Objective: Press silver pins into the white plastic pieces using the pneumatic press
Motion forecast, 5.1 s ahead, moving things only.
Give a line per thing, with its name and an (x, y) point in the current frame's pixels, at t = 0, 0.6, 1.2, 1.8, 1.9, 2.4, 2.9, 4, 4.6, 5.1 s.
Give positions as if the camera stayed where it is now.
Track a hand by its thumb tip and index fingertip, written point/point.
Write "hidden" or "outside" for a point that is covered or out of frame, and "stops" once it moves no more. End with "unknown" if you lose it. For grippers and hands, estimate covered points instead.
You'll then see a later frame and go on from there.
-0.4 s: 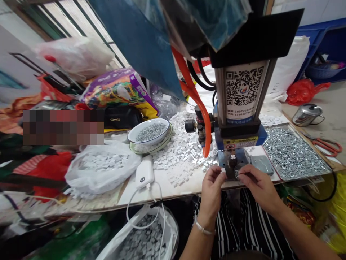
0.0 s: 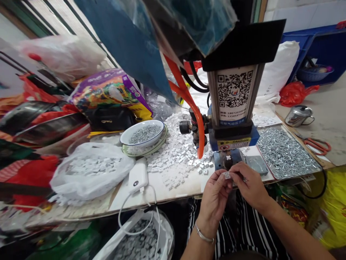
small white plastic piece: (227, 176) (226, 175) (228, 155) (227, 156) (227, 155) (227, 155) hidden hidden hidden hidden
silver metal pin: hidden hidden hidden hidden hidden hidden hidden (281, 159) (242, 173) (237, 173)
left hand: (226, 175)/(225, 173) (226, 172)/(223, 174) (231, 159)/(229, 156) (229, 159)/(228, 154) (230, 158)/(229, 154) (230, 158)/(231, 156) (229, 152)/(230, 155) (233, 172)/(234, 174) (234, 179)/(237, 177) (236, 177)/(237, 178)
right hand: (232, 173)/(230, 177) (232, 177)/(222, 171) (233, 155)/(230, 154) (231, 158)/(223, 158) (233, 158)/(225, 156) (259, 177)/(256, 170) (271, 163)/(269, 159) (281, 160)/(282, 162) (245, 170)/(243, 174) (240, 170)/(239, 174)

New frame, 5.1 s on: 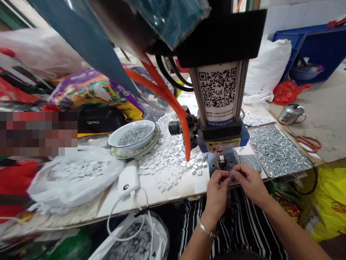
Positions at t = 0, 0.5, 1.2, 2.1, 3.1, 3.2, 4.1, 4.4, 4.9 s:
small white plastic piece: hidden hidden hidden (222, 179) (222, 155) (222, 156) (218, 160) stops
silver metal pin: (230, 173) (230, 174) (228, 177) (223, 178) hidden hidden hidden hidden hidden
left hand: (229, 178)/(230, 179) (229, 177)/(232, 180) (213, 172)/(218, 173) (220, 183)/(222, 178) (223, 160)/(222, 158) (223, 160)/(222, 158) (225, 165)/(220, 162) (228, 169)/(221, 164) (226, 164)/(224, 160)
right hand: (233, 171)/(232, 175) (232, 171)/(232, 177) (232, 176)/(229, 179) (226, 175)/(223, 179) (225, 157)/(222, 155) (225, 156)/(222, 155) (223, 165)/(217, 163) (223, 166)/(219, 162) (226, 164)/(220, 160)

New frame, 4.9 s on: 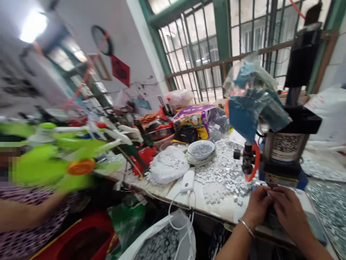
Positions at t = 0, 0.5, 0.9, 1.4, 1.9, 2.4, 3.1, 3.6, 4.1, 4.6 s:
small white plastic piece: (269, 191) (269, 189) (269, 188) (275, 195) stops
small white plastic piece: hidden hidden hidden hidden hidden hidden hidden hidden (266, 205) (274, 211)
silver metal pin: hidden hidden hidden hidden outside (315, 216) (281, 213) (279, 224) (275, 211) (276, 210)
left hand: (276, 199)/(273, 194) (274, 194)/(273, 192) (274, 193)/(275, 191) (273, 183)/(270, 188) (270, 204)/(268, 202) (274, 219)/(279, 221) (283, 220)/(278, 216) (255, 206)/(258, 205) (267, 206)/(264, 205) (274, 209)/(271, 209)
right hand: (276, 200)/(269, 193) (312, 233)/(306, 225) (318, 232)/(310, 225) (336, 227)/(335, 228) outside (320, 220)/(313, 216) (283, 213)/(281, 214) (282, 225)/(280, 228) (279, 212)/(276, 215) (280, 211)/(275, 213)

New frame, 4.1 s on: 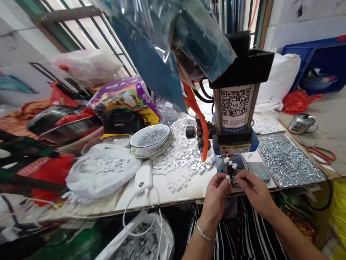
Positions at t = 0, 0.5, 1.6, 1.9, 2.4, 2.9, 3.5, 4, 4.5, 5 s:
small white plastic piece: (228, 178) (234, 181) (229, 160) (227, 159) (230, 161) (230, 162) hidden hidden hidden hidden
silver metal pin: hidden hidden hidden hidden hidden hidden hidden hidden (255, 169) (238, 175)
left hand: (228, 178)/(226, 178) (234, 180)/(232, 179) (232, 163)/(229, 159) (231, 164)/(228, 158) (233, 163)/(231, 160) (234, 163)/(232, 159) (229, 160)/(226, 159) (238, 184)/(242, 184) (237, 184)/(240, 185) (237, 183)/(237, 179)
right hand: (238, 180)/(236, 183) (239, 179)/(235, 182) (234, 160)/(231, 159) (233, 164)/(226, 163) (254, 173)/(248, 170) (262, 182)/(258, 178) (276, 169)/(274, 171) (282, 167)/(281, 170) (255, 169)/(256, 172) (240, 174)/(238, 175)

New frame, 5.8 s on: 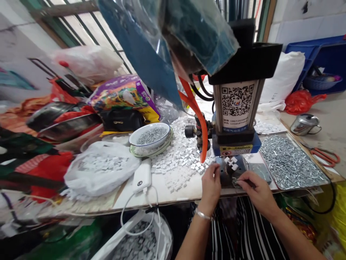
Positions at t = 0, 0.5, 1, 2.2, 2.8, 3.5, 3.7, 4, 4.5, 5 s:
small white plastic piece: hidden (216, 169) (231, 180) (232, 180) (230, 161) (228, 160) (229, 160) (231, 160) (230, 161) hidden
left hand: (220, 169)/(222, 168) (214, 171)/(216, 168) (228, 186)/(230, 179) (232, 181)/(233, 179) (231, 165)/(228, 158) (231, 165)/(229, 158) (232, 164)/(230, 159) (233, 163)/(231, 160) (233, 163)/(231, 160) (229, 174)/(228, 172)
right hand: (240, 181)/(239, 184) (240, 181)/(238, 184) (238, 181)/(234, 184) (239, 185)/(230, 178) (236, 160)/(232, 160) (235, 165)/(226, 162) (236, 165)/(227, 161) (253, 172)/(246, 166) (259, 183)/(255, 178) (279, 176)/(274, 172)

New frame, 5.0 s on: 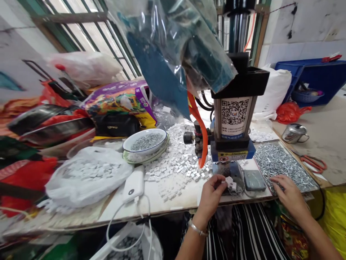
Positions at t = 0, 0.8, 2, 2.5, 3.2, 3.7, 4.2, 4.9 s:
silver metal pin: hidden hidden (269, 175) (243, 181) (238, 184) (236, 189) (234, 189) (233, 186)
left hand: (226, 182)/(225, 179) (225, 179)/(225, 175) (231, 189)/(235, 190) (231, 190)/(235, 190) (237, 186)/(238, 191) (224, 184)/(226, 188) (207, 184)/(212, 182) (224, 190)/(224, 186)
right hand: (274, 183)/(269, 180) (272, 176)/(272, 176) (270, 177)/(267, 172) (248, 182)/(243, 180) (240, 182)/(239, 185) (239, 188)/(237, 191) (237, 189)/(235, 191) (236, 186)/(234, 189)

